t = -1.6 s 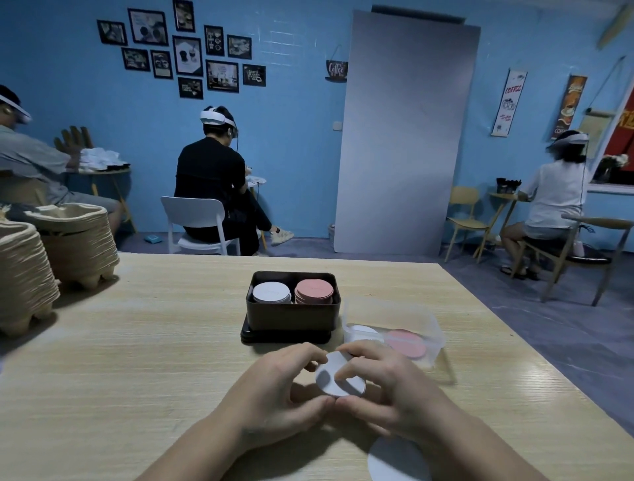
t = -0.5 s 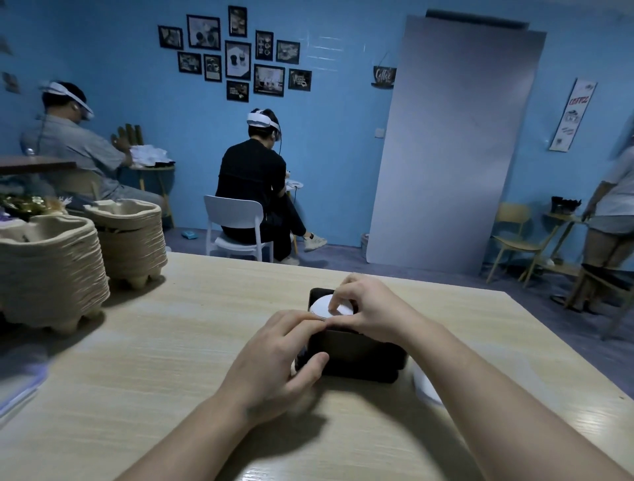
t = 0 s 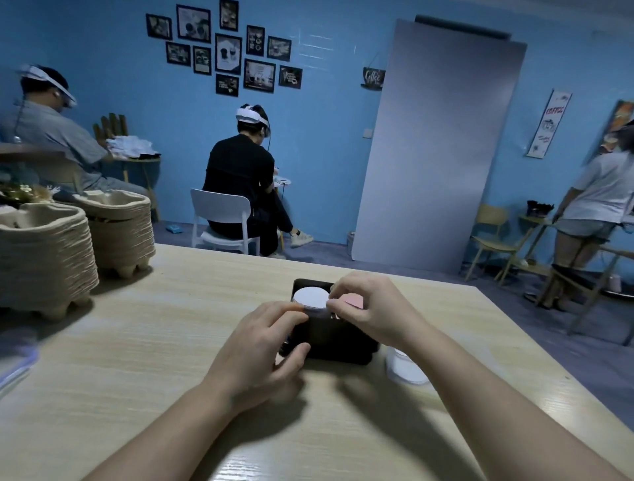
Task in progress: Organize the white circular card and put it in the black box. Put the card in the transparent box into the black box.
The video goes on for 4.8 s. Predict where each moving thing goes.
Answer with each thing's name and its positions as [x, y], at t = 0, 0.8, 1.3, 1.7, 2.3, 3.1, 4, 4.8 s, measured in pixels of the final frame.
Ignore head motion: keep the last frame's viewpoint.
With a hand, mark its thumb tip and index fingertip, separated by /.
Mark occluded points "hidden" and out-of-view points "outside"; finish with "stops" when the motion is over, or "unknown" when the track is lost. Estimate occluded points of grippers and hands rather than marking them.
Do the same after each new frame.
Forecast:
white circular card: hidden outside [448, 473] [381, 328] [314, 298] stops
white circular card: [412, 367] [412, 367] [412, 367] [412, 367] [412, 367] [412, 367] [420, 354] [377, 295]
left hand: [305, 345]/[307, 320] [363, 444]/[355, 427] [357, 426]/[355, 409] [309, 341]/[311, 325] [304, 342]/[307, 325] [384, 363]/[394, 349] [385, 369]/[404, 352] [310, 366]/[323, 339]
right hand: [330, 303]/[334, 305] outside outside/[442, 439] [379, 343]/[384, 316] [310, 305]/[326, 296] [423, 350]/[415, 339] [434, 365]/[416, 336] [382, 313]/[382, 279]

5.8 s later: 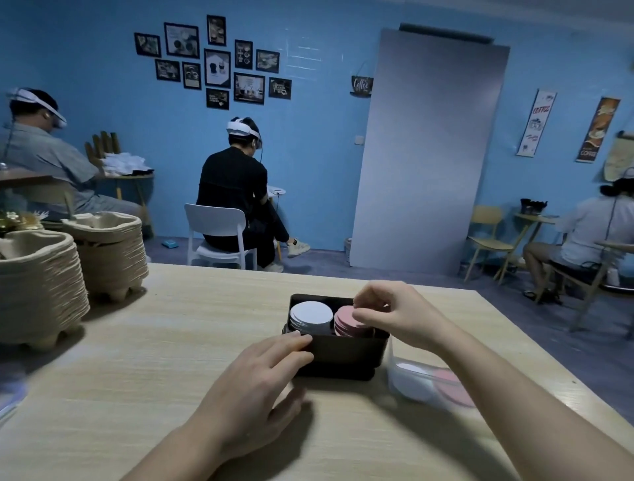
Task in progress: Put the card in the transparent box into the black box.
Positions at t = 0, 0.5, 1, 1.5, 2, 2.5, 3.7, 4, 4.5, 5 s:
white circular card: [412, 381] [412, 381] [413, 377] [421, 334] [359, 304] [315, 310] [309, 312] stops
left hand: [297, 394]/[309, 363] [352, 394]/[364, 360] [372, 447]/[379, 405] [359, 460]/[364, 424] [313, 444]/[327, 392] [279, 443]/[291, 398] [411, 378]/[418, 371] [441, 354]/[449, 349] [456, 379]/[460, 366] [465, 379]/[461, 371]
right hand: [354, 315]/[359, 311] [426, 378]/[406, 353] [427, 387]/[401, 358] [435, 347]/[416, 318] [363, 320]/[356, 290] [314, 321]/[315, 292] [493, 372]/[489, 374] [499, 379]/[496, 361] [499, 377]/[491, 362] [514, 395]/[493, 365]

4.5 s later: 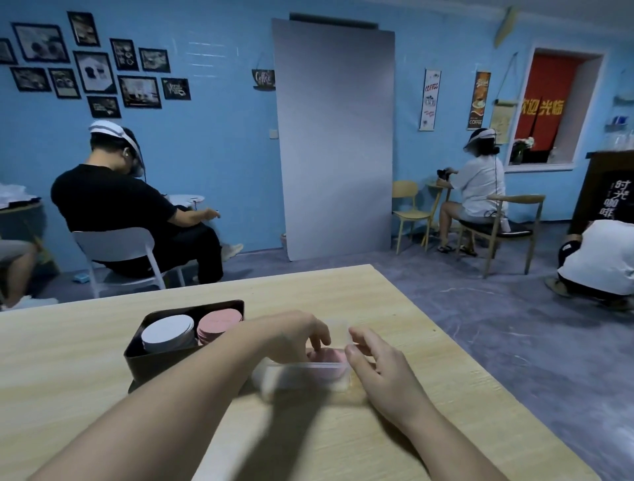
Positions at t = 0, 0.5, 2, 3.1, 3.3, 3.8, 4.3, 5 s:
pink circular card: [326, 363] [326, 364] [325, 362] [271, 330] [237, 330] [212, 317] [216, 321] [219, 321]
left hand: [319, 358]/[328, 344] [327, 355]/[328, 348] [329, 357]/[321, 352] [265, 341]/[275, 304] [234, 339]/[242, 305] [217, 324]/[215, 302] [220, 329]/[215, 318] [269, 328]/[274, 324]
right hand: [350, 346]/[346, 333] [345, 362]/[339, 337] [345, 374]/[337, 346] [304, 388]/[298, 365] [266, 411]/[264, 379] [253, 416]/[251, 379] [255, 410]/[249, 378] [287, 391]/[284, 365]

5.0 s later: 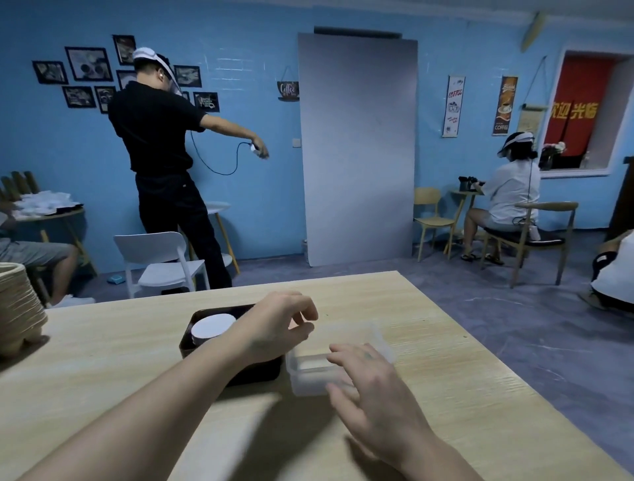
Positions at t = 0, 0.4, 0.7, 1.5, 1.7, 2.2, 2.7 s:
pink circular card: [361, 368] [361, 368] [357, 367] [328, 321] [292, 309] [260, 314] [260, 319]
left hand: [309, 328]/[314, 324] [357, 357]/[356, 349] [345, 356]/[362, 353] [319, 334]/[326, 305] [285, 325]/[287, 299] [261, 325]/[257, 302] [264, 328]/[259, 316]
right hand: [330, 386]/[325, 362] [379, 376]/[369, 354] [380, 381]/[366, 354] [347, 386]/[344, 363] [311, 390]/[309, 368] [295, 380]/[294, 370] [298, 382]/[296, 370]

